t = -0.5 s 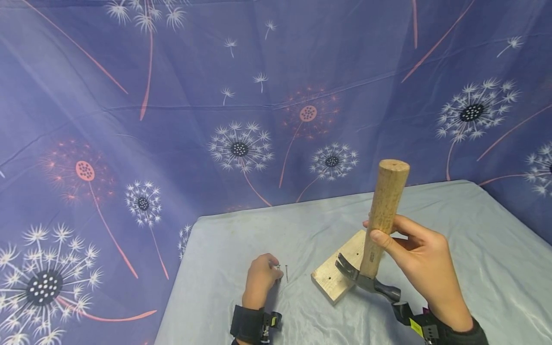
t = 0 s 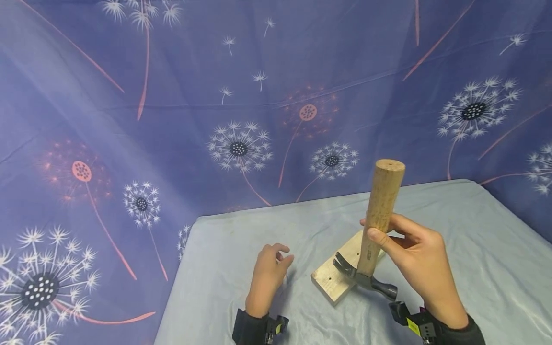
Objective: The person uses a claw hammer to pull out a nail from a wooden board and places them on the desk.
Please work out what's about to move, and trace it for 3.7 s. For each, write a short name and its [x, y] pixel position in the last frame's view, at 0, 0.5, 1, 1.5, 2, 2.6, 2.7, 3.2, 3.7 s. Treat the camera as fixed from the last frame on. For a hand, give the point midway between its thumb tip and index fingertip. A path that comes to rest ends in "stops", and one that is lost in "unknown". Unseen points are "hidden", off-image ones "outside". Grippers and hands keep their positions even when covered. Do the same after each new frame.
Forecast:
claw hammer with wooden handle: [374, 233] [347, 238] [342, 242] [341, 245] [332, 251] [277, 249] [267, 250] [254, 267] [257, 269]
left hand: [292, 256] [346, 252] [347, 259] [347, 260] [336, 267] [284, 259] [275, 257] [258, 263] [260, 261]
right hand: [373, 228] [348, 233] [342, 239] [343, 243] [338, 245] [366, 238] [372, 238] [396, 236] [396, 239]

